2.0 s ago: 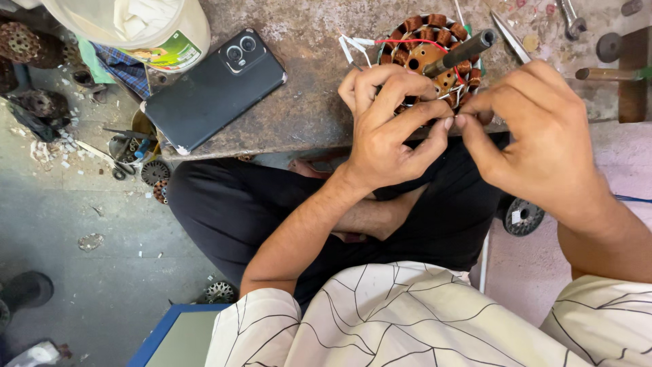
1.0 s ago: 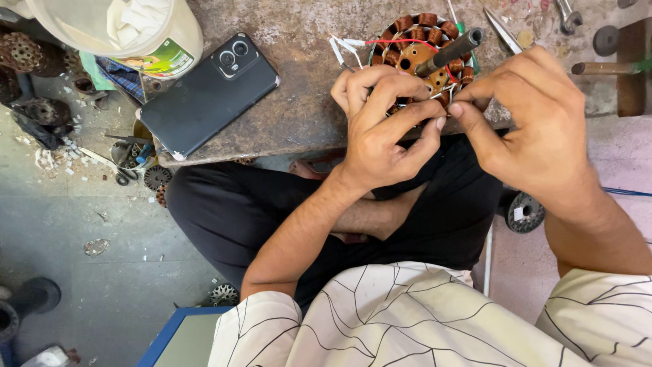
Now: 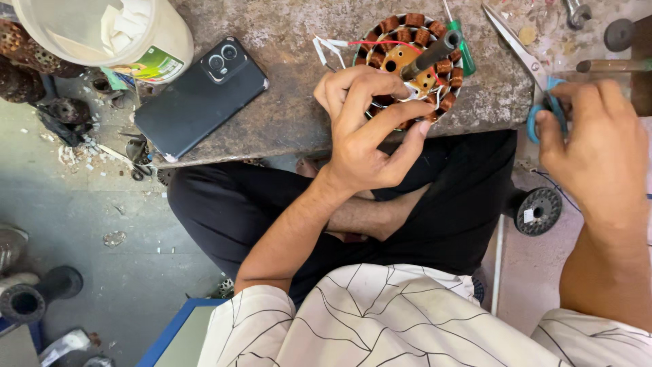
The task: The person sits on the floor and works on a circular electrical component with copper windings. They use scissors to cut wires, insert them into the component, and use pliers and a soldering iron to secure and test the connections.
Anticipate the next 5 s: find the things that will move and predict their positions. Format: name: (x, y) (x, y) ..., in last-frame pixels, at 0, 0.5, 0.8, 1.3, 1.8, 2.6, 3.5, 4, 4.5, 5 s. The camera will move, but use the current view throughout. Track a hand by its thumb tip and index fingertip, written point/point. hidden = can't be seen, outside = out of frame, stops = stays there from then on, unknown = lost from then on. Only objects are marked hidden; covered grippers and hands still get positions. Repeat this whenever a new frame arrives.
blue-handled scissors: (538, 75) (553, 122) (457, 216) (465, 206) (469, 205) (528, 115) (468, 60) stops
left hand: (425, 125)/(425, 110) (429, 120)/(424, 111) (425, 121)/(419, 115) (426, 125)/(424, 118) (424, 125)/(423, 118) (416, 134)/(411, 121) (405, 130)/(401, 118) stops
right hand: (542, 116)/(559, 104) (531, 179)/(532, 150) (508, 253)/(447, 256) (526, 243)/(471, 250) (538, 238)/(479, 248) (518, 153)/(547, 135) (432, 115)/(423, 109) (428, 120)/(432, 109) (427, 116)/(433, 111) (438, 120)/(427, 117)

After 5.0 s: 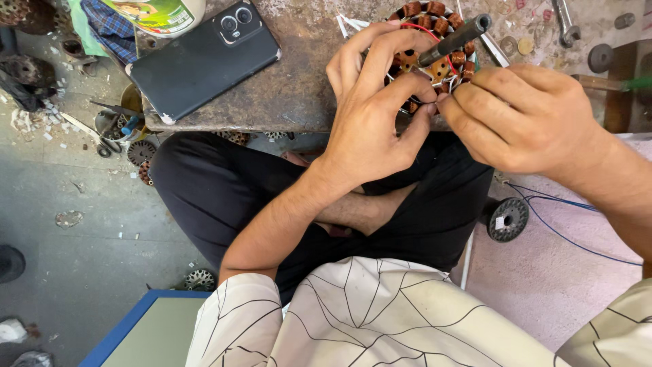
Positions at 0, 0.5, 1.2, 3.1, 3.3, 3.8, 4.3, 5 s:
pliers with blue and red handles: hidden hidden hidden (437, 160) (453, 190) (463, 190) (353, 30) outside
red-handled soldering iron: hidden hidden hidden hidden (477, 152) (617, 126) outside outside
left hand: (425, 111)/(425, 103) (431, 113)/(429, 99) (497, 89)/(501, 66) (456, 188)/(440, 157) (459, 221)/(455, 173) (468, 212)/(468, 183) (382, 62)/(355, 67) (354, 18)/(379, 45)
right hand: (459, 104)/(451, 98) (462, 106)/(468, 98) (482, 174)/(484, 171) (449, 128)/(474, 118) (458, 183)/(477, 179) (561, 193)/(574, 195) outside unknown

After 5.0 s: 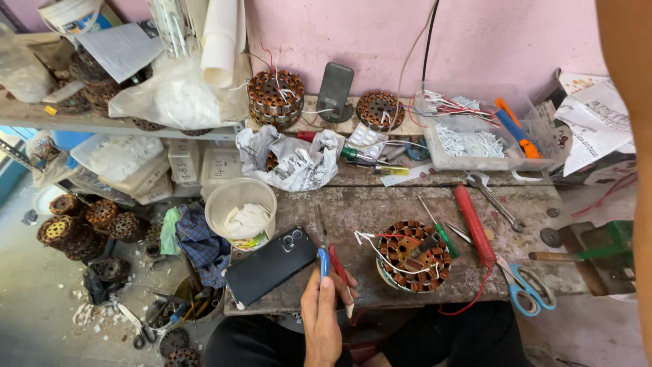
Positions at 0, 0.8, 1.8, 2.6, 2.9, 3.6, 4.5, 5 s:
pliers with blue and red handles: (329, 257) (336, 269) (339, 278) (345, 278) (344, 277) (351, 267) (354, 268) (357, 265)
red-handled soldering iron: (474, 222) (474, 222) (474, 222) (474, 222) (474, 222) (511, 261) (483, 295) (483, 294)
left hand: (325, 281)/(345, 292) (332, 297)/(351, 312) (333, 303)/(348, 316) (340, 305)/(337, 329) (341, 302)/(342, 324) (350, 288)/(345, 315) (351, 287)/(351, 312) (354, 284)/(353, 310)
right hand: (458, 51)/(464, 33) (465, 243)/(466, 229) (369, 299)/(363, 264) (390, 304)/(389, 278) (498, 268)/(508, 253) (513, 289)/(524, 266) (491, 315)/(500, 295) (493, 316)/(502, 294)

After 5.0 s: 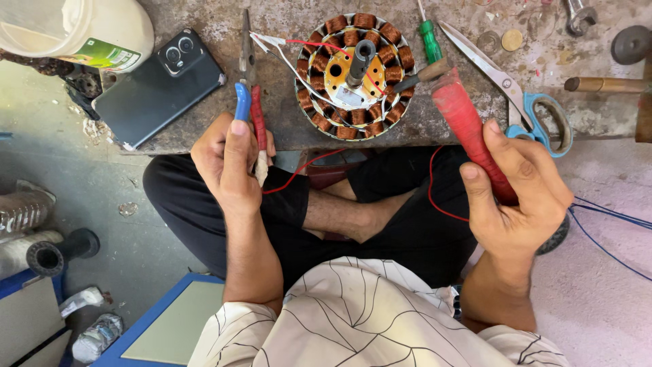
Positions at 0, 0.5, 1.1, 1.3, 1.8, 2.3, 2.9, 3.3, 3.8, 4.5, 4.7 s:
red-handled soldering iron: (468, 124) (470, 122) (468, 125) (468, 125) (468, 126) (469, 125) (614, 169) (464, 133) stops
right hand: (464, 161)/(494, 129) (465, 158)/(497, 130) (464, 159)/(495, 133) (464, 160)/(495, 134) (466, 159)/(496, 133) (465, 159)/(496, 133) (547, 184)/(618, 160) (460, 167)/(491, 141) stops

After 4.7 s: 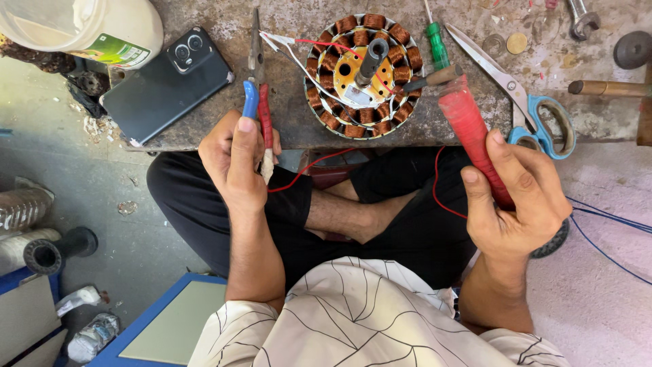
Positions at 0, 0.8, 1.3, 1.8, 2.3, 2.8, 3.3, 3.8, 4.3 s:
red-handled soldering iron: (471, 131) (469, 129) (471, 129) (470, 129) (615, 214) (474, 180) (522, 183) (445, 177) (436, 163)
right hand: (464, 163)/(494, 142) (464, 162)/(494, 142) (466, 161)/(495, 141) (464, 159)/(494, 139) (544, 203)/(630, 200) (450, 200)/(497, 189) (470, 201)/(535, 194) (430, 195)/(466, 178) (419, 187)/(453, 169)

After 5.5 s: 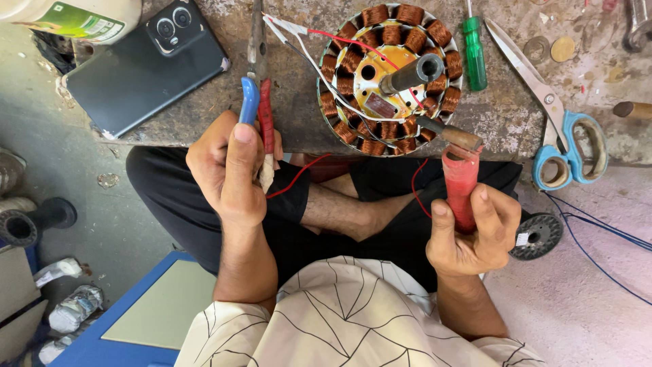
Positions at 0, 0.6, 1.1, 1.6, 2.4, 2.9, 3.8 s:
right hand: (437, 200)/(482, 189) (443, 206)/(493, 199) (437, 201)/(483, 186) stops

